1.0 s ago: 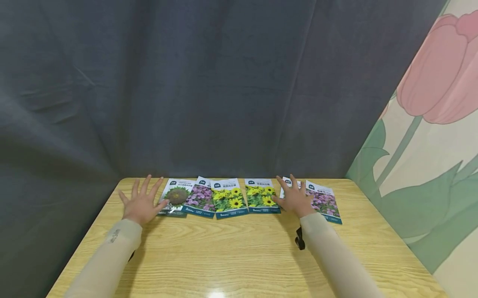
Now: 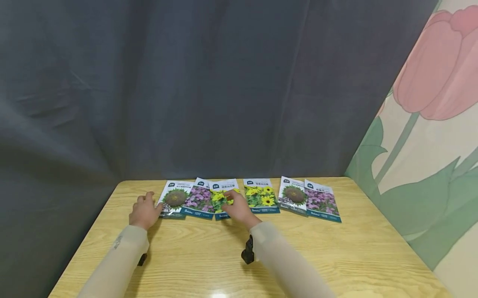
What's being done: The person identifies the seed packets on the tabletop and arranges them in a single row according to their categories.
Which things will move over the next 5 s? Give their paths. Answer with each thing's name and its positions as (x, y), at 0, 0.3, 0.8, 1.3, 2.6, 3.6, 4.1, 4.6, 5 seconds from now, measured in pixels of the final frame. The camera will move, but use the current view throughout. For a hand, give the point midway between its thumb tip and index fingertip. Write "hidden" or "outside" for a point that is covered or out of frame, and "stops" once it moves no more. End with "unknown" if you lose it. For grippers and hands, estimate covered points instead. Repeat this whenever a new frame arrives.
white sunflower seed packet: (175, 199) (175, 199) (175, 199) (175, 199) (166, 203) (170, 210) (168, 220) (162, 233) (158, 240)
left hand: (162, 199) (159, 202) (161, 205) (162, 207) (153, 208) (155, 214) (151, 224) (148, 234) (144, 240)
right hand: (227, 201) (212, 207) (198, 215) (191, 215) (188, 216) (192, 217) (189, 228) (185, 240) (180, 248)

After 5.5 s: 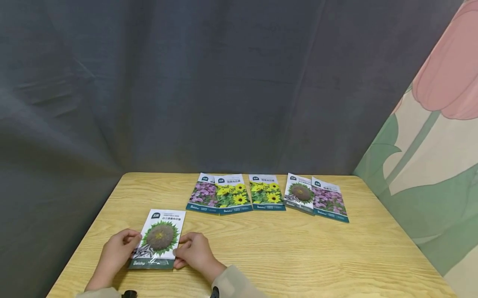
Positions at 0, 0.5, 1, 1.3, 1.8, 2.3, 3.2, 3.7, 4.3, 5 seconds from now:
left hand: (145, 237) (143, 237) (143, 238) (143, 238) (142, 238) (143, 238) (150, 233) (177, 220) (212, 200) (238, 191)
right hand: (179, 248) (179, 243) (179, 240) (179, 240) (179, 239) (179, 241) (192, 236) (221, 220) (268, 203) (305, 203)

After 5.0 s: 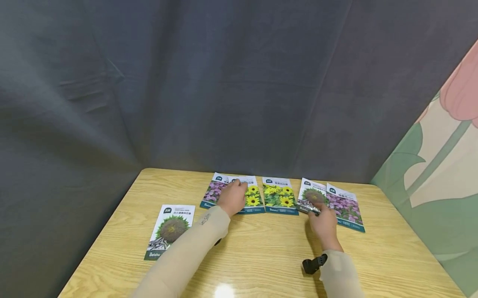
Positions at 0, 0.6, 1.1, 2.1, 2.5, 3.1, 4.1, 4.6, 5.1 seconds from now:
white sunflower seed packet: (314, 199) (314, 199) (313, 198) (310, 200) (307, 201) (303, 197) (273, 207) (259, 212) (247, 215)
left hand: (251, 192) (281, 202) (294, 204) (302, 206) (297, 208) (291, 209) (258, 219) (243, 225) (232, 229)
right hand: (319, 208) (325, 210) (327, 213) (331, 213) (327, 213) (321, 211) (294, 220) (279, 225) (268, 228)

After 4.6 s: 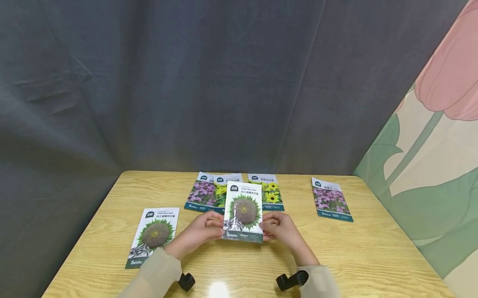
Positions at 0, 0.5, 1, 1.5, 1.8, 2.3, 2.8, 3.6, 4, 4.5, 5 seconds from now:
white sunflower seed packet: (243, 212) (232, 215) (222, 224) (212, 229) (207, 232) (202, 234) (195, 237) (192, 237) stops
left hand: (229, 225) (218, 230) (207, 241) (197, 245) (193, 245) (187, 245) (182, 249) (178, 250) stops
right hand: (265, 223) (254, 227) (244, 232) (234, 238) (230, 241) (223, 244) (217, 246) (214, 248) stops

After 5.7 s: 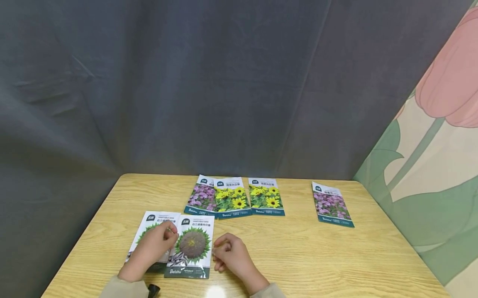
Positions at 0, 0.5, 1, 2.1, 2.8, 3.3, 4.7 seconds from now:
purple flower seed packet: (202, 196) (202, 196) (202, 196) (203, 194) (202, 183) (211, 189) (230, 217)
left hand: (182, 235) (182, 218) (191, 207) (192, 200) (191, 190) (195, 198) (214, 225)
right hand: (218, 248) (222, 230) (219, 220) (219, 213) (219, 208) (231, 202) (254, 213)

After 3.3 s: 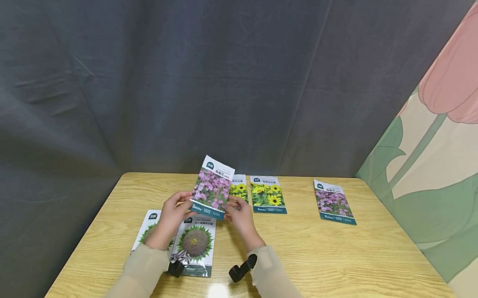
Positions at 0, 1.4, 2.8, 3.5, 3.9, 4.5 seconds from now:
purple flower seed packet: (213, 188) (232, 216) (238, 244) stops
left hand: (197, 197) (217, 223) (225, 250) (221, 251) stops
right hand: (233, 201) (256, 211) (264, 218) (256, 220) stops

